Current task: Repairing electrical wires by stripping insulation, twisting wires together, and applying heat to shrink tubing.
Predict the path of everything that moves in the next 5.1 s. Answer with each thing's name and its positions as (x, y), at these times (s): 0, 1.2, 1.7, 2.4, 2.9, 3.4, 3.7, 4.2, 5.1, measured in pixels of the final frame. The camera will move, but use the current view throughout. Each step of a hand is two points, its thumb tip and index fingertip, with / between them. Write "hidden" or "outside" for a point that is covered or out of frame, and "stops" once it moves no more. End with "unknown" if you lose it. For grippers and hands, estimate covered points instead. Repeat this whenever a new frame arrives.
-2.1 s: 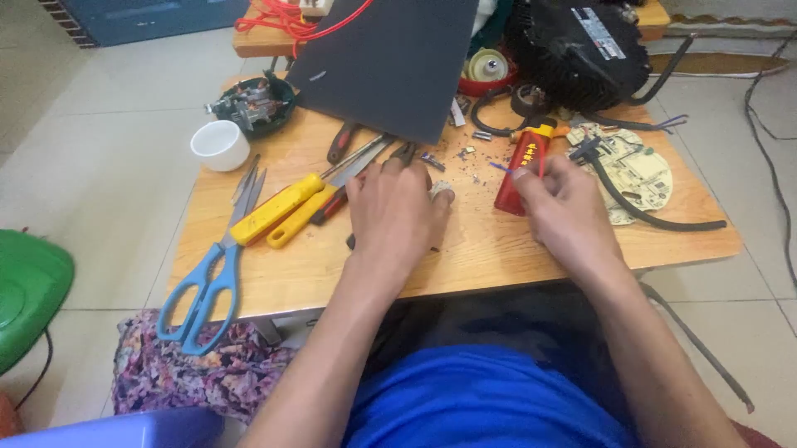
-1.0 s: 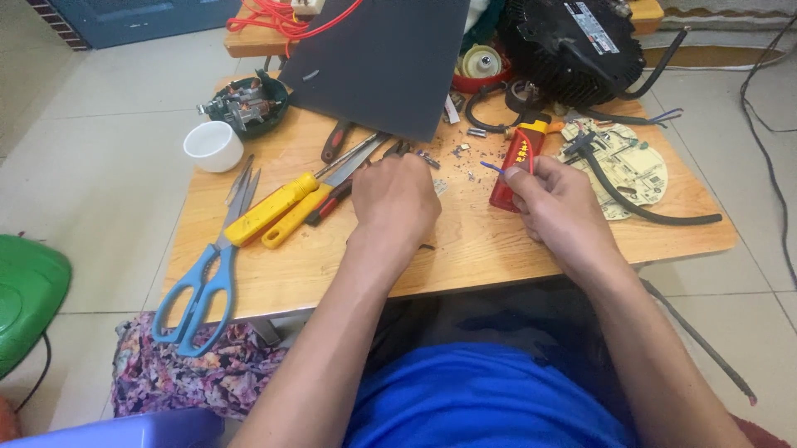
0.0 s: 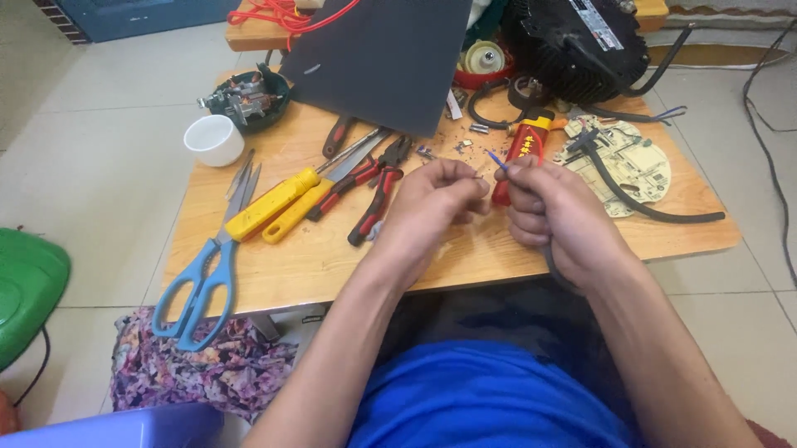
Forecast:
black cable with red and blue wires: (536, 199) (531, 190) stops
razor blade: (478, 182) (497, 190) (461, 169) (491, 186) (488, 185) (470, 170) (487, 186) stops
left hand: (485, 192)/(479, 181) (490, 185)/(492, 188) (453, 167)/(457, 169) (483, 183)/(482, 185) (480, 182)/(485, 187) (460, 172)/(466, 176) (477, 186)/(483, 192) stops
right hand: (515, 169)/(499, 174) (501, 176)/(494, 170) (503, 176)/(499, 176) (504, 189)/(493, 183) (499, 191)/(496, 189) (500, 183)/(492, 183) stops

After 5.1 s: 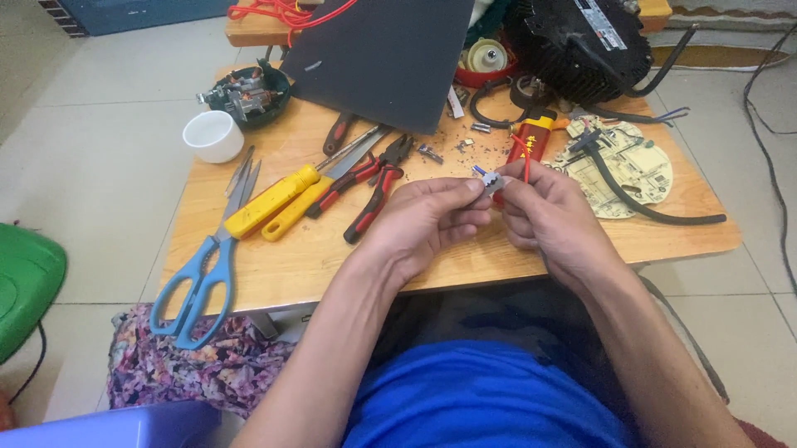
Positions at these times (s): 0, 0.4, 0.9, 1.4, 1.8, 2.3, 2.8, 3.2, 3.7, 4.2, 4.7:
razor blade: (491, 185) (491, 183) (491, 184) (454, 156) (491, 183) (468, 168) (491, 186) (473, 173) (453, 169) hidden hidden
left hand: (478, 183)/(482, 188) (479, 183)/(483, 191) (481, 184)/(484, 192) (442, 161)/(450, 169) (480, 182)/(483, 190) (457, 170)/(464, 178) (478, 186)/(479, 192) (460, 173)/(465, 182) (447, 166)/(439, 155) (468, 187)/(479, 162) (476, 178)/(474, 172)

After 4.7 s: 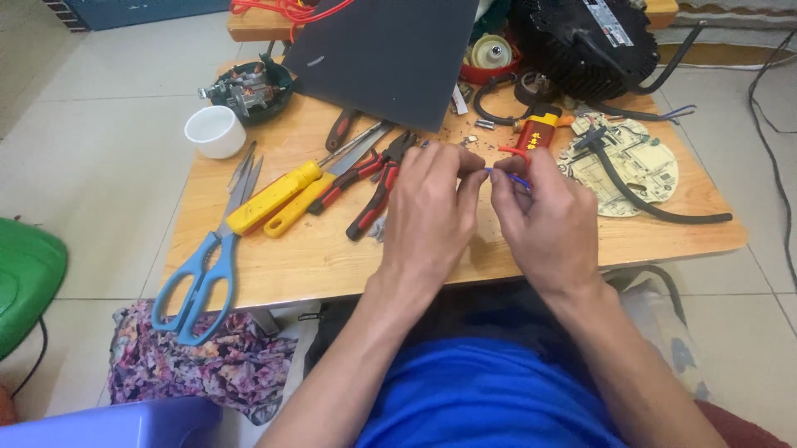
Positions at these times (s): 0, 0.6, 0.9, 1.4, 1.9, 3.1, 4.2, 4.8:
black cable with red and blue wires: (533, 190) (528, 184) (522, 217) (516, 210) (538, 187) (530, 190) (554, 174) (561, 176)
red and yellow lighter: (534, 137) (534, 137) (534, 137) (534, 137) (534, 137) (472, 217) (480, 228) (484, 228)
left hand: (482, 174)/(480, 168) (470, 172)/(471, 158) (477, 180)/(480, 162) (474, 187)/(480, 173) (496, 159)/(502, 156) (486, 172)/(490, 182) (480, 143)/(517, 205) (503, 148)/(520, 205)
right hand: (496, 173)/(501, 172) (491, 175)/(486, 171) (507, 167)/(488, 196) (486, 189)/(484, 203) (539, 168)/(517, 174) (523, 177)/(518, 187) (549, 154)/(533, 157) (551, 163)/(534, 189)

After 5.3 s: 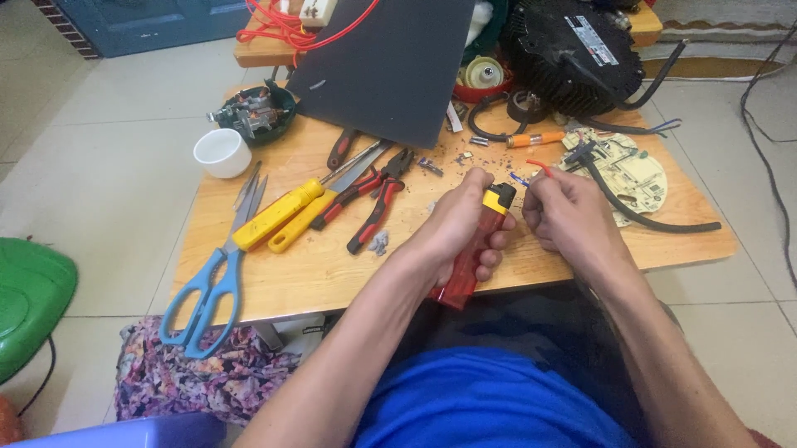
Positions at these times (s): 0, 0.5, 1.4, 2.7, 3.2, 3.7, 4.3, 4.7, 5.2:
red and yellow lighter: (476, 246) (478, 249) (474, 249) (457, 178) (497, 169) stops
red and black pliers: (375, 194) (375, 194) (375, 194) (375, 194) (375, 194) (381, 185) (433, 190) (458, 193) (474, 204)
left hand: (488, 176)/(509, 221) (494, 182)/(516, 223) (483, 180)/(508, 221) (460, 131)/(460, 146) (434, 137)/(431, 133) (375, 214)/(362, 192) (417, 212)/(409, 193) (436, 211)/(434, 195) (474, 241)/(467, 241)
right hand: (538, 186)/(525, 210) (537, 185)/(523, 207) (534, 189)/(522, 213) (541, 190)/(517, 200) (540, 192)/(528, 185) (534, 177)/(526, 177) (533, 177)/(524, 178) (532, 177)/(521, 180) (544, 169)/(527, 187)

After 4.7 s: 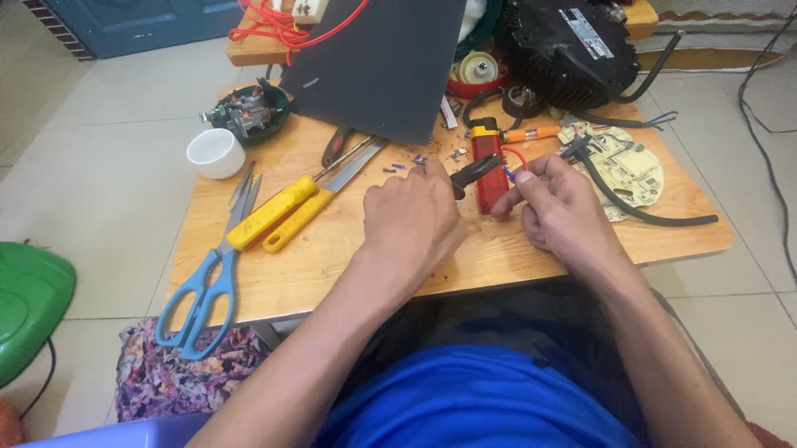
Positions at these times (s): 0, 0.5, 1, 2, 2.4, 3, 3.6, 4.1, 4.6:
black cable with red and blue wires: (529, 182) (546, 181) (573, 162) (578, 148) (587, 147) (575, 153) (574, 155) (578, 157) (588, 172)
red and black pliers: (450, 190) (465, 201) (532, 225) (509, 238) (505, 235) (504, 233) (531, 231) (533, 237) (525, 243)
left hand: (430, 208)/(428, 192) (468, 238)/(462, 238) (546, 212)/(551, 214) (531, 224)/(536, 246) (525, 228)/(532, 247) (527, 222)/(530, 243) (550, 206)/(554, 226) (553, 212)/(556, 229) (549, 221)/(547, 228)
right hand: (527, 173)/(516, 176) (539, 164)/(522, 183) (558, 155)/(558, 192) (557, 152)/(579, 188) (568, 146)/(593, 188) (549, 151)/(575, 192) (560, 162)/(552, 197) (570, 162)/(556, 195) (574, 166)/(564, 199)

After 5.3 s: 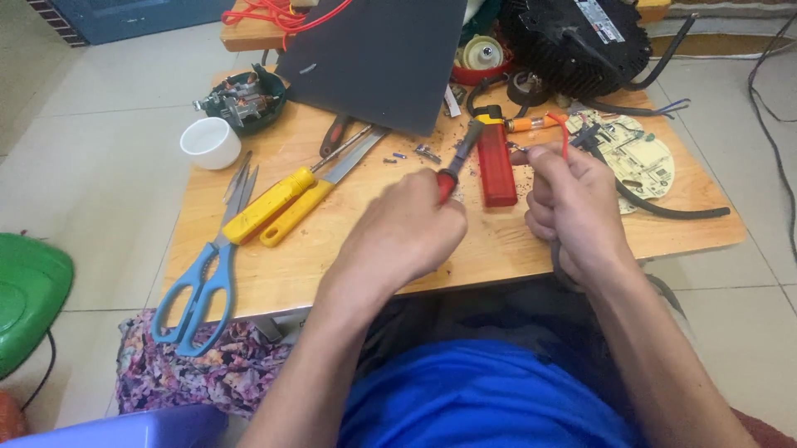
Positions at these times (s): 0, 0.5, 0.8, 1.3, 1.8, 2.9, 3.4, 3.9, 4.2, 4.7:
black cable with red and blue wires: (562, 168) (548, 172) (540, 179) (534, 183) (529, 186) (517, 196) (519, 191) (514, 181) (511, 180) (515, 215)
red and black pliers: (443, 184) (389, 167) (390, 168) (362, 190) stops
left hand: (455, 207)/(444, 219) (396, 180)/(366, 158) (397, 182)/(372, 155) (475, 175)/(477, 166) (470, 177)/(472, 171) (461, 189)/(461, 192) (469, 186)/(467, 187) (467, 180)/(462, 157) (466, 177)/(462, 163) (466, 182)/(470, 166)
right hand: (536, 151)/(514, 154) (519, 161)/(498, 162) (509, 165)/(489, 164) (503, 169)/(486, 167) (500, 174)/(482, 171) (487, 184)/(468, 191) (489, 177)/(474, 184) (489, 171)/(486, 179) (490, 171)/(483, 182) (495, 173)/(485, 188)

